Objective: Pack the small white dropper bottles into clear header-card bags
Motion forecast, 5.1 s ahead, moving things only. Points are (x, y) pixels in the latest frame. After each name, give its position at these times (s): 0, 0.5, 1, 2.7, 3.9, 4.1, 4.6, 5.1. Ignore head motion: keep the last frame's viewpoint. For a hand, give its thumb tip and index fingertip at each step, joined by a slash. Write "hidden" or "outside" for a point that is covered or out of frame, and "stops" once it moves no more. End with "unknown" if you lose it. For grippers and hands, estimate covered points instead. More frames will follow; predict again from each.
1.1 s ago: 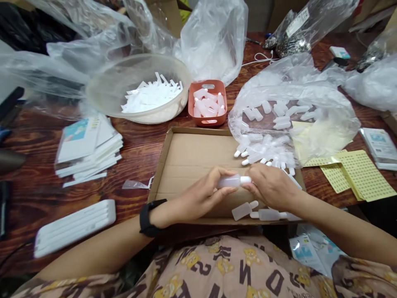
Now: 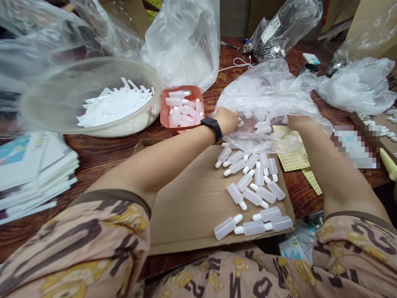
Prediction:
small translucent dropper bottle: hidden hidden (244, 152) (196, 201) (213, 237) (214, 234) (212, 241) (211, 239)

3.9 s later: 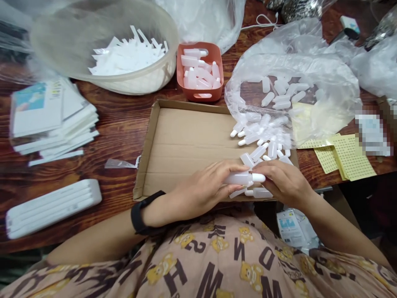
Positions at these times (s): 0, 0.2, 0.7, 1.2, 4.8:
small translucent dropper bottle: (239, 179) (238, 178) (238, 182) (235, 183) (189, 59)
white bottle cap: (259, 178) (257, 177) (253, 181) (252, 183) hidden
left hand: (240, 187)/(249, 173) (242, 188)/(251, 174) (239, 191)/(246, 177) (239, 190)/(247, 176) (265, 139)/(266, 126)
right hand: (255, 180)/(249, 174) (251, 183)/(250, 173) (253, 185)/(255, 190) (245, 189)/(251, 186) (284, 107)/(283, 106)

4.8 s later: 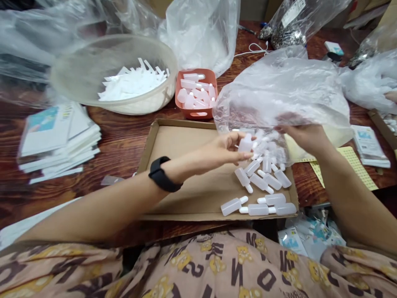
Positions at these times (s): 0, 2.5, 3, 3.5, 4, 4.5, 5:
small translucent dropper bottle: (246, 145) (249, 98) (247, 106) (243, 122) (242, 197) (238, 206) (236, 207)
white bottle cap: hidden hidden hidden hidden (269, 196) (257, 208) (251, 206)
left hand: (254, 156)/(256, 143) (245, 107)/(250, 104) unknown

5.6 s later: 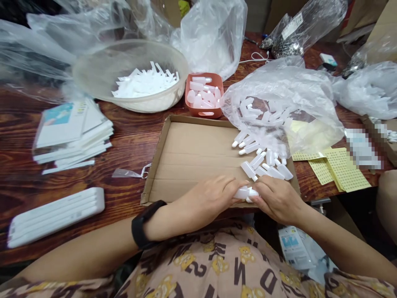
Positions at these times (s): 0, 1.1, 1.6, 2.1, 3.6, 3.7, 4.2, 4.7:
small translucent dropper bottle: hidden hidden hidden (267, 112) (229, 159) (229, 158) (229, 157) (242, 177)
white bottle cap: hidden hidden hidden hidden hidden hidden (260, 135) (259, 175)
left hand: (240, 199)/(246, 186) (217, 83)/(220, 75) (257, 116)/(261, 111) (267, 117)/(268, 111) (235, 160)/(232, 156) (235, 161)/(233, 156) (236, 159)/(236, 152) (247, 185)/(251, 174)

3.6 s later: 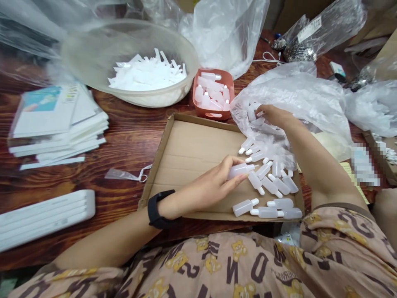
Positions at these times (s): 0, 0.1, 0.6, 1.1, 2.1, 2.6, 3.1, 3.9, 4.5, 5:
small translucent dropper bottle: (240, 171) (240, 170) (241, 170) (255, 193) (263, 207) (270, 210) (250, 202) (258, 197) hidden hidden
white bottle cap: hidden hidden (275, 148) (275, 195) (277, 207) (269, 204) (263, 201) (266, 198) hidden hidden
left hand: (248, 174)/(243, 167) (248, 175)/(243, 168) (251, 174)/(249, 165) (261, 205)/(264, 190) (266, 220)/(272, 203) (264, 216)/(270, 206) (256, 225)/(260, 203) (253, 210)/(264, 195) (241, 92)/(243, 90) (277, 120)/(257, 113)
right hand: (262, 116)/(255, 115) (261, 116)/(254, 116) (271, 151)/(269, 141) (273, 198)/(275, 190) (273, 210)/(277, 207) unknown

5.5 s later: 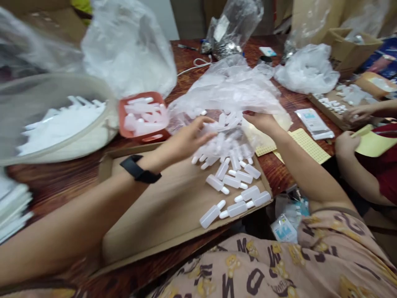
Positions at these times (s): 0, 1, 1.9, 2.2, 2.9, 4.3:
small translucent dropper bottle: (211, 128) (202, 202) (180, 196) (177, 194) (188, 202) (199, 235)
white bottle cap: hidden hidden hidden hidden (225, 178) (216, 228)
left hand: (213, 134)/(211, 124) (202, 211)/(209, 194) (183, 204)/(188, 188) (183, 198)/(189, 186) (196, 207)/(203, 194) (201, 249)/(207, 226)
right hand: (238, 116)/(239, 112) (210, 198)/(199, 191) unknown

